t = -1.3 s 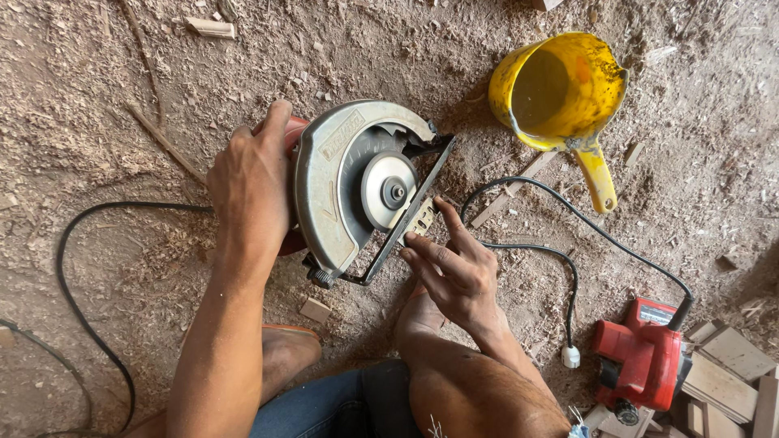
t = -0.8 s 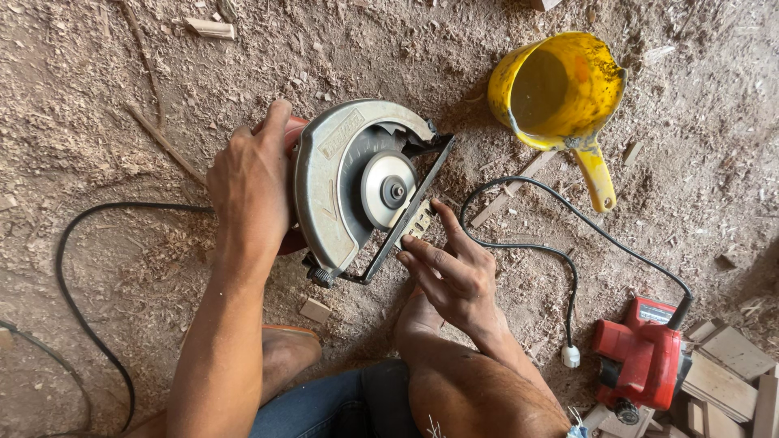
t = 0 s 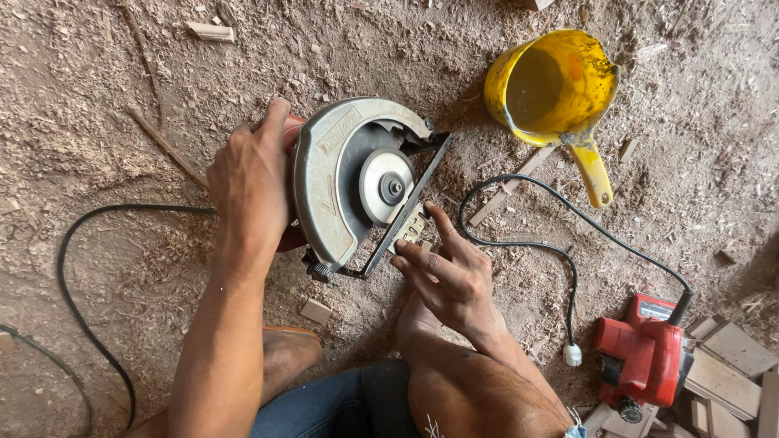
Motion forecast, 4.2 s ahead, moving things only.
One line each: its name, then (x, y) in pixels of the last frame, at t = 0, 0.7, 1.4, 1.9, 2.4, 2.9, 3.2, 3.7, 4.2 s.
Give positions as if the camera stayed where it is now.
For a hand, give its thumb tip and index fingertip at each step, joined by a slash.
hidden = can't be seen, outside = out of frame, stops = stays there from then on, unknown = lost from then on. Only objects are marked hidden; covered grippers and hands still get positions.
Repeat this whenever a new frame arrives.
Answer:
small slotted metal planer blade: (413, 226) (407, 235) (431, 248) (436, 203) (436, 199) (434, 201) (433, 202) (430, 205) (428, 207)
right hand: (395, 264)/(398, 244) (390, 273)/(395, 253) (422, 279)/(437, 254) (421, 232)/(428, 215) (421, 227)/(427, 210) (417, 229)/(424, 212) (417, 230)/(422, 213) (412, 235)/(419, 217) (411, 237)/(417, 219)

